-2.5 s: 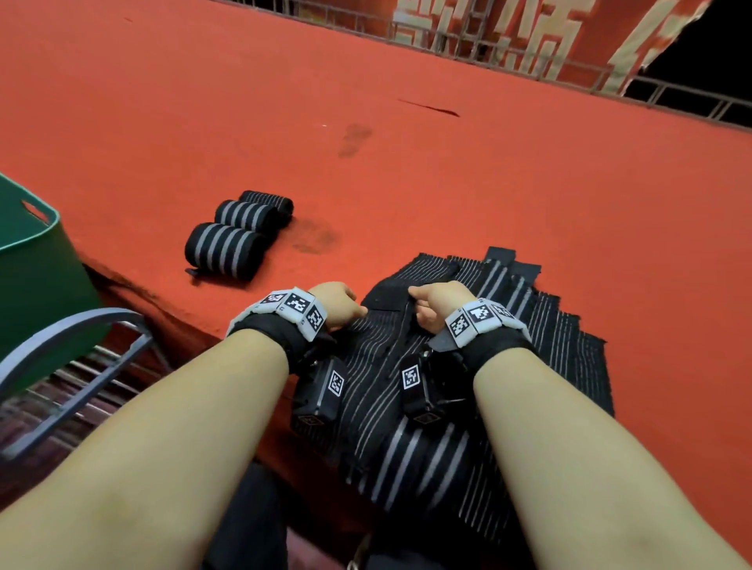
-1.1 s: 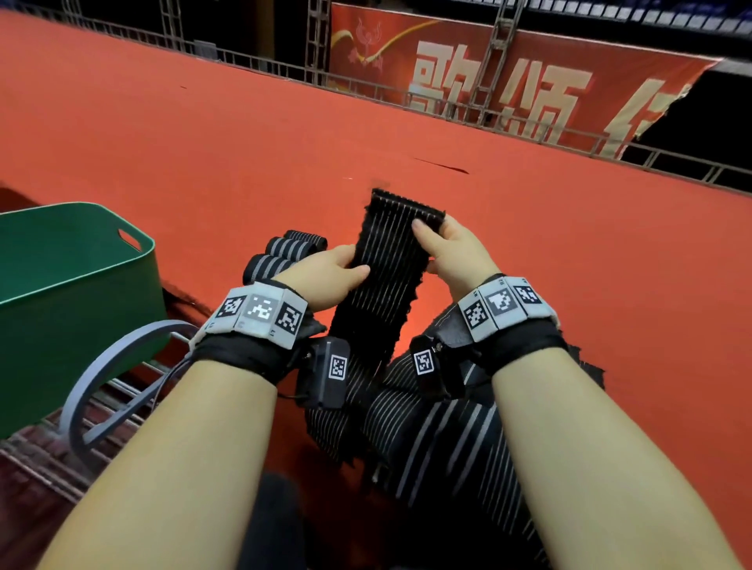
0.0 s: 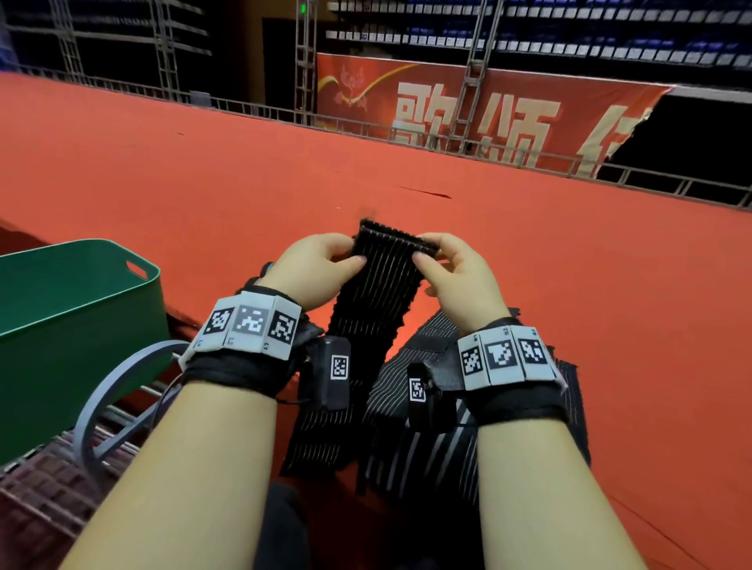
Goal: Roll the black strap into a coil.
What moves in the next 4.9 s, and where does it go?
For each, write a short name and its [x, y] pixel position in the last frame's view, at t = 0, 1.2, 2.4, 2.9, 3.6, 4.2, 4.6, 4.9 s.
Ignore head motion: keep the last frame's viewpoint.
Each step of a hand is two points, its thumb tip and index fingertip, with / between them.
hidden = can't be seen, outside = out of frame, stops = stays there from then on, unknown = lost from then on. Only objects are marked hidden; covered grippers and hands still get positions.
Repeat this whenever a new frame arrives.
black strap with thin stripes: [370, 317] [356, 333] [351, 333] [355, 333] [352, 334] stops
left hand: [364, 253]/[374, 258] [351, 272]/[368, 271] [339, 293]/[349, 279] [342, 264]/[348, 266] [336, 300]/[339, 269] [332, 295]/[335, 277] [328, 290]/[328, 261] [331, 298]/[325, 269]
right hand: [415, 249]/[409, 241] [388, 283]/[376, 264] [373, 287]/[375, 268] [379, 295]/[369, 284] [376, 296]/[372, 289] [378, 300]/[372, 270] [371, 287]/[381, 263] [377, 306]/[367, 280]

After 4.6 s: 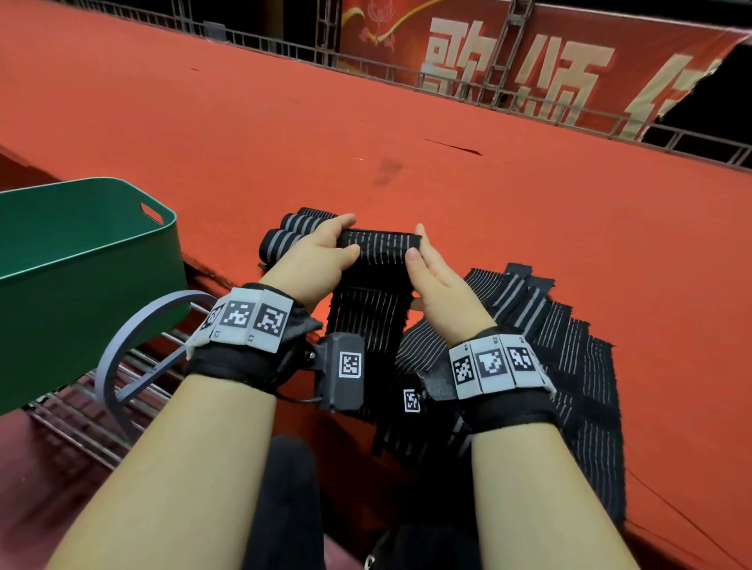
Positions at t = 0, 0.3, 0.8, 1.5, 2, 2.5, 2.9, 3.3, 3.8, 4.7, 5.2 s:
black strap with thin stripes: [374, 294] [379, 295] [381, 298] [378, 293] [378, 292] [375, 291] [371, 283] [370, 279] [332, 295] [285, 286] [290, 283]
left hand: [358, 246]/[358, 213] [361, 255]/[354, 222] [368, 255]/[375, 248] [367, 243]/[373, 245] [363, 274]/[370, 244] [362, 260]/[364, 254] [351, 287]/[356, 254] [350, 256]/[348, 259] [306, 281]/[296, 279] [262, 264]/[251, 262] [278, 252]/[260, 245]
right hand: [408, 245]/[419, 218] [411, 267]/[403, 237] [417, 281]/[408, 254] [400, 277]/[407, 252] [410, 258]/[410, 249] [405, 295]/[407, 261] [406, 257]/[398, 257] [386, 293]/[392, 261] [342, 303]/[345, 279] [298, 278]/[294, 268] [317, 266]/[313, 257]

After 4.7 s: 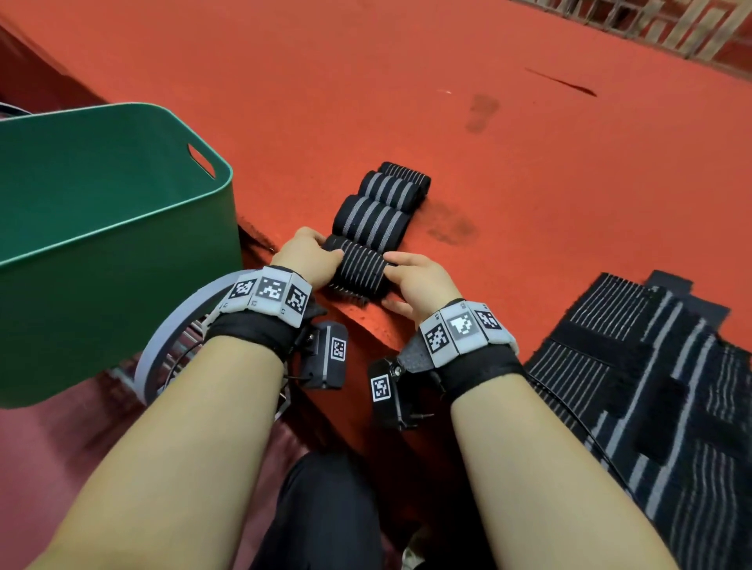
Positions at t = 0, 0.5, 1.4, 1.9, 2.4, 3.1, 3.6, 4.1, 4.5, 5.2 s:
black strap with thin stripes: [358, 269] [368, 272] [340, 258] stops
black strap with thin stripes: [576, 347] [576, 347] [552, 365] [544, 369] [545, 341] [508, 336] [530, 348] [542, 351] [538, 338] [546, 338]
left hand: [338, 247]/[321, 239] [367, 242]/[340, 224] [575, 340]/[573, 346] [578, 341]/[563, 334] [603, 299]/[606, 291] [503, 308]/[499, 288] [571, 278]/[595, 273] [573, 245]/[577, 274] [556, 293]/[582, 275] [593, 294]/[609, 278]
right hand: [384, 274]/[378, 256] [422, 272]/[416, 255] [664, 341]/[661, 347] [628, 333]/[649, 343] [650, 304]/[641, 286] [593, 250]/[595, 223] [625, 281]/[626, 266] [663, 308]/[701, 305] [654, 324]/[670, 280] [668, 331]/[694, 310]

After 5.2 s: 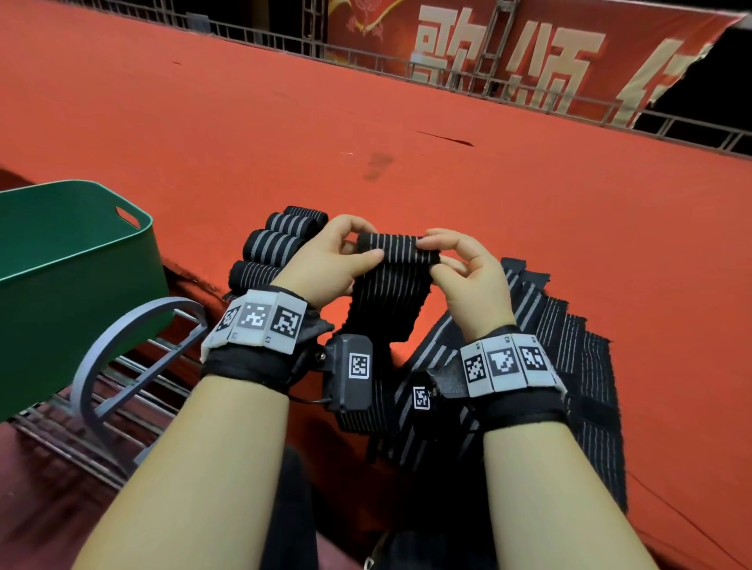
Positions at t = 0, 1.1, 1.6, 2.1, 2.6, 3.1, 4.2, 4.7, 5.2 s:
black strap with thin stripes: [388, 296] [399, 291] [397, 294] [395, 289] [398, 284] [394, 278] [387, 280] [387, 277] [374, 275]
left hand: [381, 250]/[381, 237] [375, 243]/[385, 219] [375, 217]/[384, 236] [379, 246]/[380, 222] [378, 230]/[386, 225] [376, 257]/[374, 217] [369, 250]/[367, 242] [364, 268]/[367, 241] [360, 251]/[361, 249]
right hand: [429, 265]/[418, 243] [434, 225]/[439, 205] [425, 257]/[425, 245] [426, 247]/[419, 235] [426, 261]/[422, 232] [427, 245]/[424, 231] [413, 273]/[420, 240] [414, 261]/[422, 230] [396, 283]/[405, 252]

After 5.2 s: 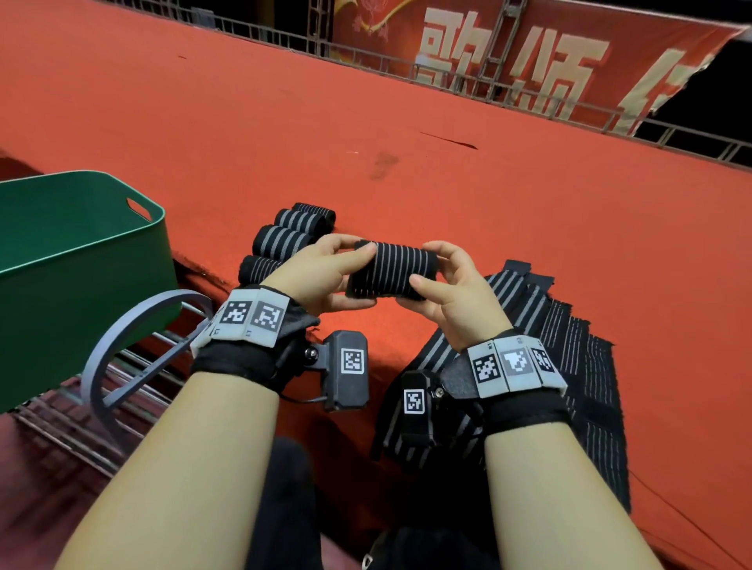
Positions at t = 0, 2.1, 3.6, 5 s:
black strap with thin stripes: [391, 270] [365, 228] [354, 224] [354, 224]
black strap with wide grey stripes: [436, 351] hidden [467, 299] [428, 301]
left hand: [374, 247]/[375, 246] [364, 225]/[360, 227] [462, 228]/[459, 233] [412, 241]/[423, 228]
right hand: [408, 280]/[419, 249] [397, 230]/[402, 235] [488, 235]/[494, 215] [458, 209]/[448, 205]

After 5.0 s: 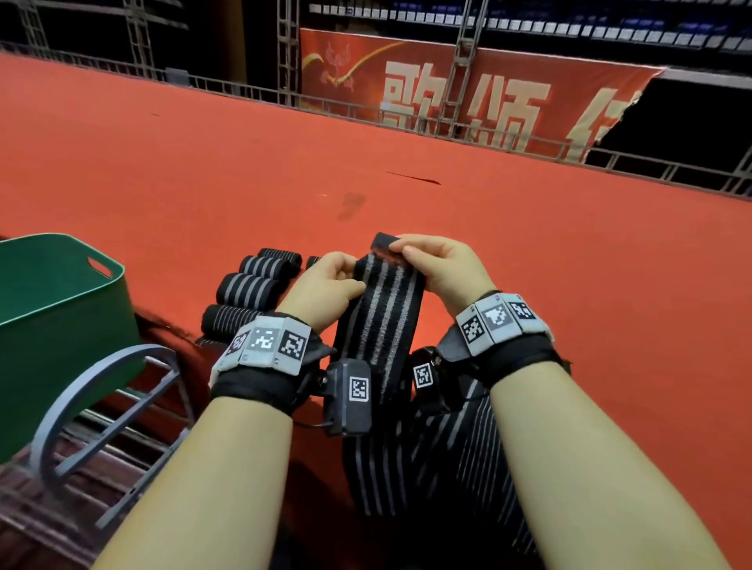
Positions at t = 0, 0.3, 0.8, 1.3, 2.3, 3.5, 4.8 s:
black strap with wide grey stripes: [381, 341] [376, 353] [383, 356] [389, 356] [386, 345] [379, 343] [365, 341]
left hand: [362, 284]/[370, 272] [373, 281]/[375, 281] [388, 282]/[391, 278] [382, 274]/[383, 281] [373, 272]/[381, 276] [370, 297]/[379, 269] [370, 300]/[368, 282]
right hand: [401, 252]/[389, 250] [401, 284]/[410, 256] [404, 283]/[418, 264] [408, 287]/[411, 273] [401, 303]/[413, 280] [410, 294]/[408, 268] [391, 298]/[401, 275]

